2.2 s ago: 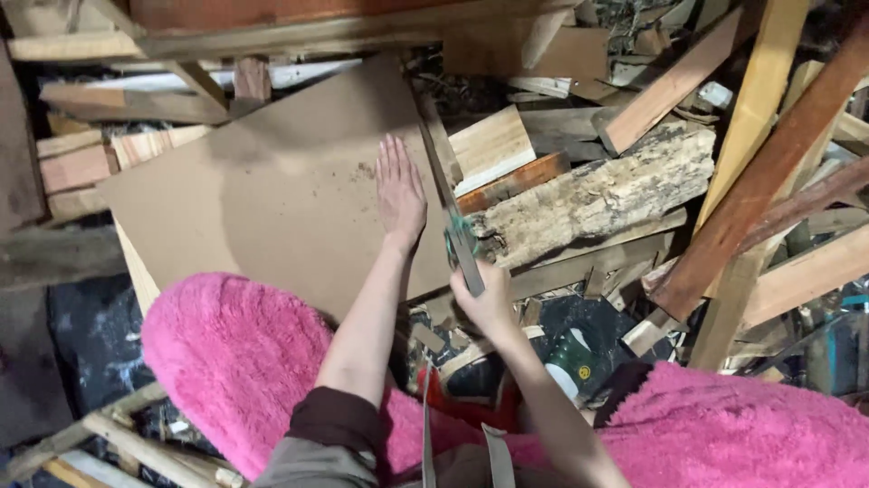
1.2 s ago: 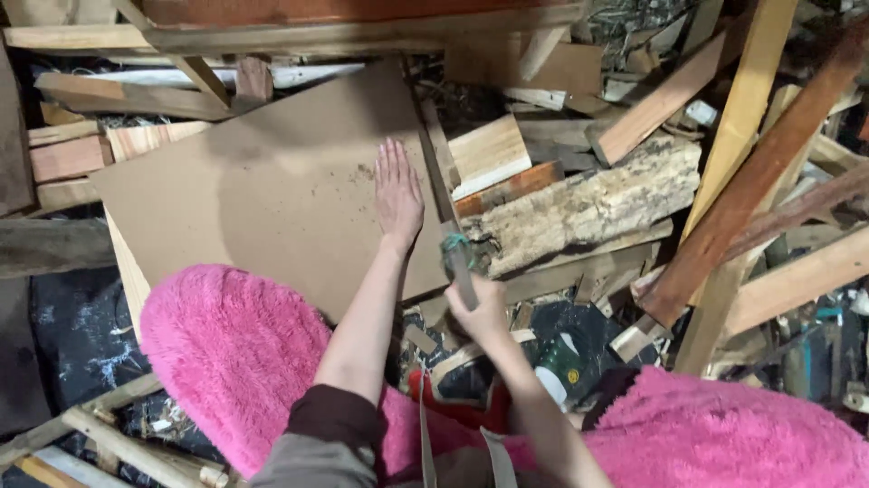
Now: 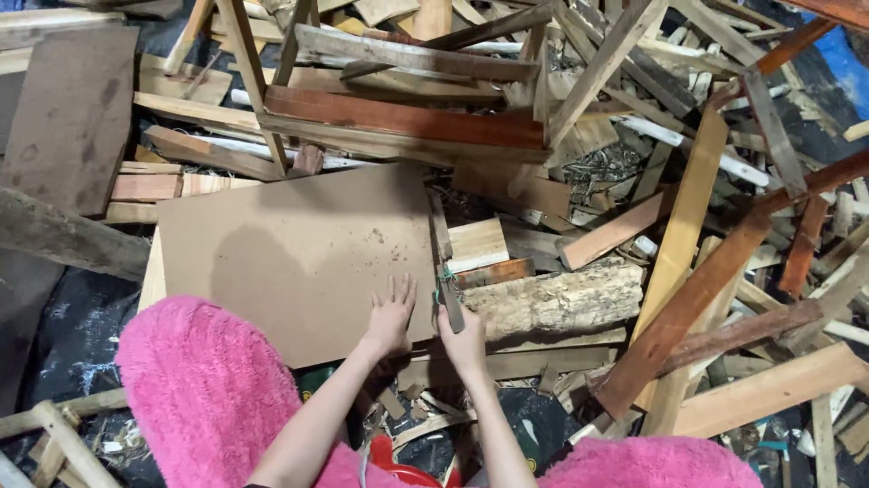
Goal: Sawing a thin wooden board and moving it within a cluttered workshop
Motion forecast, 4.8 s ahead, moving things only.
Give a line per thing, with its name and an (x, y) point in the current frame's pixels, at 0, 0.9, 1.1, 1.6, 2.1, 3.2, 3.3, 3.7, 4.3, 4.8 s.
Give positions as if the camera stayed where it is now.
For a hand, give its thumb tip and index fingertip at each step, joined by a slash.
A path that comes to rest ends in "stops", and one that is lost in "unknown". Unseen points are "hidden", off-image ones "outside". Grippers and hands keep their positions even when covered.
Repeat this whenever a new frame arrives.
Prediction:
thin brown board: (301, 264) (300, 263) (302, 268) (306, 258) (317, 252) (315, 253) (316, 251) (311, 251) stops
hand saw: (440, 264) (460, 258) (454, 265) (462, 274) (472, 299) (452, 305) (462, 349) (455, 304) (461, 318) (457, 259)
left hand: (397, 346)/(413, 283) (422, 261)/(409, 235) stops
right hand: (439, 306)/(440, 322) (491, 305)/(497, 325) (460, 313)/(464, 316) (477, 330)/(480, 345) (496, 379)/(494, 402) (457, 380)/(459, 393) (473, 431)/(473, 436) (461, 370)/(464, 384) (467, 387)/(474, 407) (470, 302)/(474, 323)

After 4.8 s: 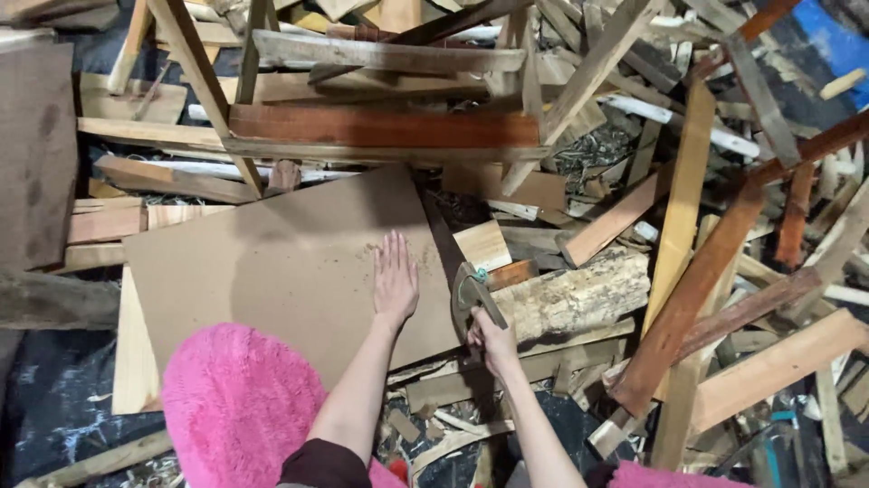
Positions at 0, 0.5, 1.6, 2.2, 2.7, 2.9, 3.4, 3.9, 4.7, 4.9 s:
hand saw: (455, 264) (529, 344) (546, 272) (546, 272) (546, 272) (546, 272) (549, 285) (544, 288) (544, 323) (514, 339)
narrow board offcut strip: hidden (438, 225) (435, 215) (452, 260) (473, 311) (469, 386) (447, 462) (447, 462) hidden hidden
left hand: (414, 265)/(402, 237) (416, 259)/(400, 232) (413, 260)/(402, 234) (412, 260)/(403, 234) (411, 256)/(402, 231) (411, 257)/(402, 232) (439, 317)/(412, 272) (449, 327)/(428, 271) (433, 256)/(405, 235) (431, 256)/(405, 228)
right hand: (473, 310)/(480, 332) (538, 444)/(541, 454) (437, 224)/(442, 216) (456, 266)/(446, 256) (484, 328)/(471, 314) (467, 364)/(466, 362) (509, 366)/(525, 346) (509, 366)/(526, 347) (564, 423)/(562, 411) (546, 412)/(539, 402)

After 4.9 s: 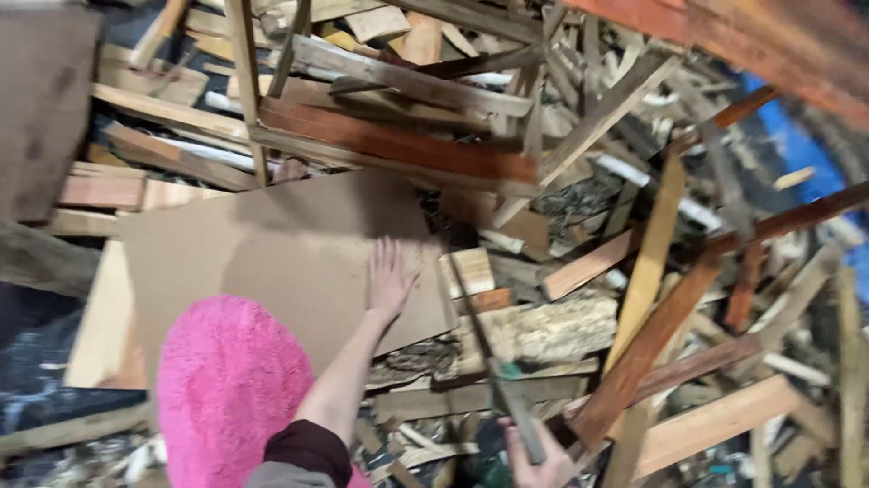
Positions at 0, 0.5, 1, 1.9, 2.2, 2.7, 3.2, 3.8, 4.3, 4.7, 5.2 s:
thin brown board: (285, 278) (288, 273) (289, 270) (300, 266) (294, 265) (299, 262) (310, 266) (313, 269) (310, 267) (319, 265) (320, 268)
hand saw: (489, 359) (465, 328) (471, 336) (459, 312) (449, 288) (448, 281) (475, 311) (479, 351) (456, 288) (473, 336) (472, 336)
right hand: (512, 434)/(507, 424) (488, 413)/(489, 405) (489, 413)/(491, 411) (474, 376)/(481, 397) (457, 336)/(466, 354) (458, 334)/(462, 353) (493, 383)/(493, 399) (500, 434)/(500, 452) (463, 341)/(469, 361) (493, 409)/(494, 420) (489, 409)/(490, 423)

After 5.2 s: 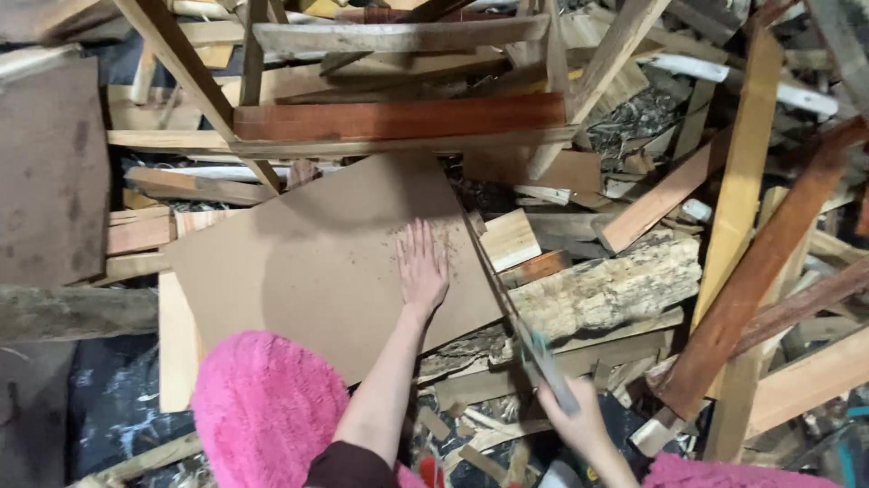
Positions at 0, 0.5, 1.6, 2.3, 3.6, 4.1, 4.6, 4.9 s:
hand saw: (513, 314) (482, 245) (534, 343) (534, 353) (516, 352) (522, 368) (655, 370) (620, 285)
right hand: (543, 390)/(546, 405) (500, 300)/(502, 319) (574, 448)/(571, 456) (567, 448)/(571, 461) (542, 439)/(544, 445) (552, 472)/(551, 473) outside/(661, 469) (568, 367)/(594, 354)

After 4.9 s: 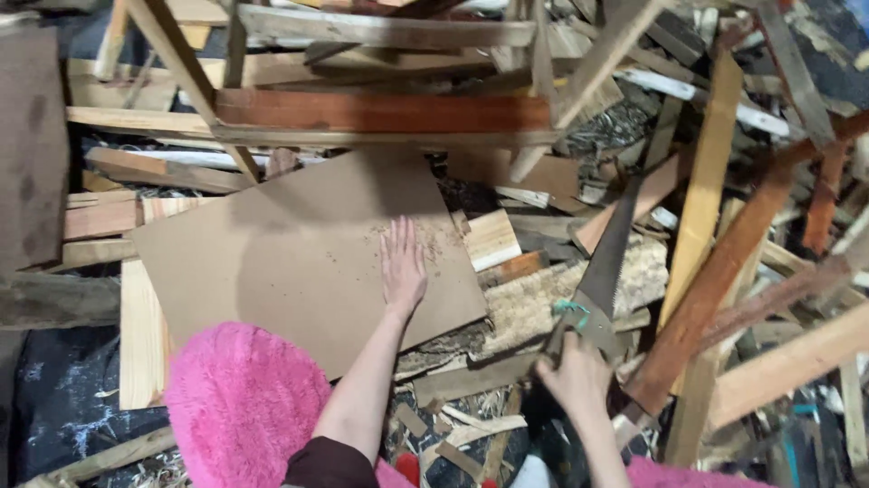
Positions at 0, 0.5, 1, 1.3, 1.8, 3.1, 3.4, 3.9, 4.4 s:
small board sliver: hidden (466, 227) (437, 230) (467, 229) (464, 239) hidden hidden hidden hidden
right hand: (545, 359)/(569, 348) (455, 240)/(481, 212) (428, 245)/(427, 244) (464, 234)/(484, 218) (471, 245)/(473, 241) (446, 242)/(469, 251) (461, 236)/(469, 247) (460, 234)/(466, 241) (459, 239)/(460, 234)

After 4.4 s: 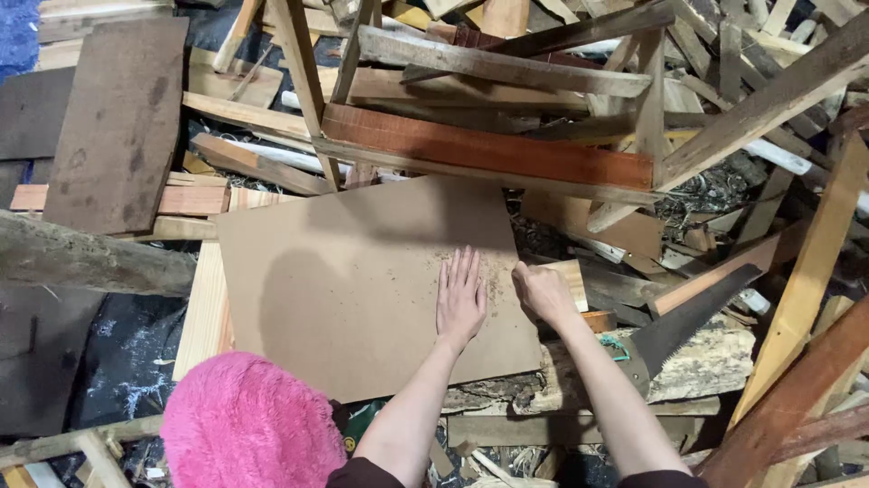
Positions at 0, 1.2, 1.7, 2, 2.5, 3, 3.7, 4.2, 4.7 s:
thin brown board: (380, 287) (376, 317) (484, 330) (507, 320) (544, 340) (526, 265) (497, 263) (484, 276) (481, 281)
left hand: (485, 283)/(478, 252) (286, 325)/(278, 310) (281, 366)/(268, 362) (330, 368)/(332, 362) (308, 350)/(311, 365) (275, 291)/(289, 307) (261, 319)/(282, 348) (261, 310)/(282, 341) (263, 306)/(282, 330)
right hand: (519, 279)/(521, 274) (528, 376)/(525, 376) (688, 428)/(693, 437) (739, 475)/outside (833, 476)/(836, 440) (754, 405)/(748, 389) (704, 367)/(704, 353) (681, 365)/(686, 361) (688, 367)/(683, 369)

